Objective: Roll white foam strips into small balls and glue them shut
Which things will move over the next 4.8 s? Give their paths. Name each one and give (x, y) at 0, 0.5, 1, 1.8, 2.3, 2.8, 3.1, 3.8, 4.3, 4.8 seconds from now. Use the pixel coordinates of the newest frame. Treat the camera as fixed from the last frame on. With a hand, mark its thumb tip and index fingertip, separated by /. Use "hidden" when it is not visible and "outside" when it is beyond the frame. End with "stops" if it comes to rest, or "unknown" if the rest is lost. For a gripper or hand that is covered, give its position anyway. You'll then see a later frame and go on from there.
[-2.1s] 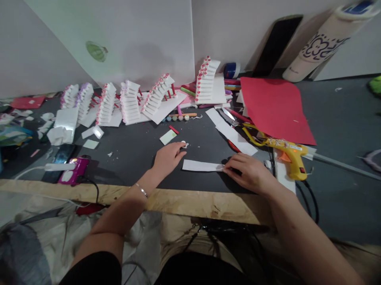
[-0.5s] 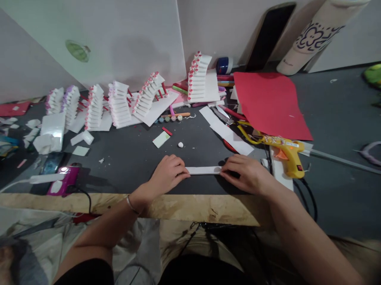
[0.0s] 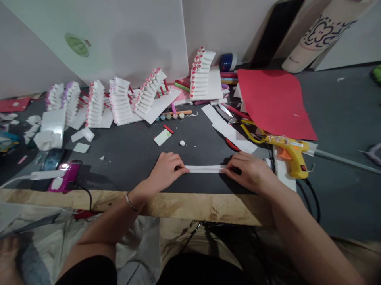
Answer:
right hand: (223, 169)/(229, 173) (222, 169)/(233, 173) (221, 167)/(234, 173) (222, 167)/(221, 169) (224, 168)/(224, 173) (223, 170)/(223, 173) (224, 169)/(224, 173) (224, 167)/(226, 168) (222, 163)/(226, 167) (225, 171)/(221, 171)

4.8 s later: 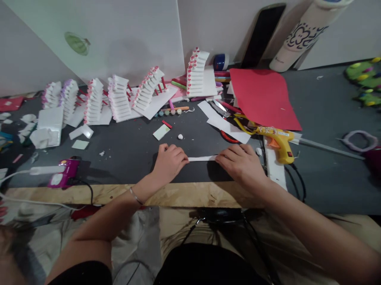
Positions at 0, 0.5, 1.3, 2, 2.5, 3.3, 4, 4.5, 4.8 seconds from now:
white foam strip: (202, 158) (202, 157) (206, 149) (205, 143) (202, 133) (214, 131) (218, 132) (220, 129) (216, 127)
left hand: (189, 160)/(185, 161) (188, 157)/(184, 159) (188, 152)/(193, 149) (195, 144)/(194, 147) (189, 140)/(190, 143) (197, 149)/(193, 144) (194, 142)/(191, 144) (194, 146)/(191, 146) (201, 153)/(200, 155)
right hand: (221, 160)/(217, 161) (220, 154)/(222, 158) (227, 150)/(225, 153) (217, 144)/(218, 145) (190, 143)/(191, 141) (210, 131)/(210, 135) (210, 132)/(210, 136) (214, 127)/(214, 133) (212, 126)/(212, 132)

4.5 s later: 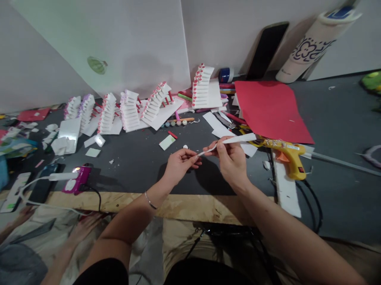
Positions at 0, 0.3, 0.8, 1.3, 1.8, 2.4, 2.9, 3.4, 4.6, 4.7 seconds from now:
white foam strip: (225, 142) (221, 141) (209, 149) (204, 154) (206, 154) (204, 156) (203, 157) (205, 153) (207, 151) (205, 154)
left hand: (199, 157)/(197, 157) (206, 165)/(205, 167) (208, 172)/(206, 173) (205, 169)/(206, 168) (196, 161)/(201, 160) (194, 154)/(194, 152) (192, 152)/(194, 150) (196, 154)/(197, 152) (189, 150)/(187, 150) (189, 149)/(187, 150)
right hand: (219, 142)/(218, 147) (216, 140)/(218, 144) (201, 156)/(207, 157) (197, 169)/(203, 164) (202, 162)/(205, 160) (200, 164)/(200, 159) (201, 163)/(193, 158) (201, 159)/(195, 158) (201, 152)/(196, 153) (200, 156)/(193, 154)

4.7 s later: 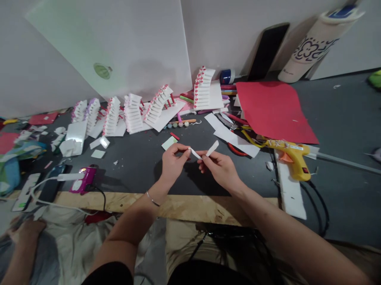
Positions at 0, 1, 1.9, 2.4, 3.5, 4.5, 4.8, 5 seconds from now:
white foam strip: (207, 154) (209, 152) (211, 153) (213, 153) (216, 156) stops
left hand: (191, 150)/(189, 151) (194, 152)/(188, 153) (200, 158)/(195, 159) (198, 155)/(199, 154) (198, 157)/(202, 153) (198, 156)/(201, 154) stops
right hand: (202, 157)/(195, 155) (209, 151)/(203, 146) (200, 159)/(197, 158) (200, 156)/(199, 157) (199, 155)/(200, 158) (201, 159)/(200, 161) stops

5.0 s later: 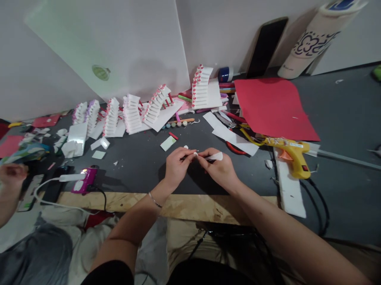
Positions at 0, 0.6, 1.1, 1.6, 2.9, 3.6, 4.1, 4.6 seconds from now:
left hand: (195, 154)/(197, 154) (199, 160)/(198, 158) (196, 158)/(193, 158) (201, 165)/(191, 163) (196, 156)/(196, 154) (198, 158)/(192, 155) (200, 162)/(193, 157) (198, 157)/(199, 153)

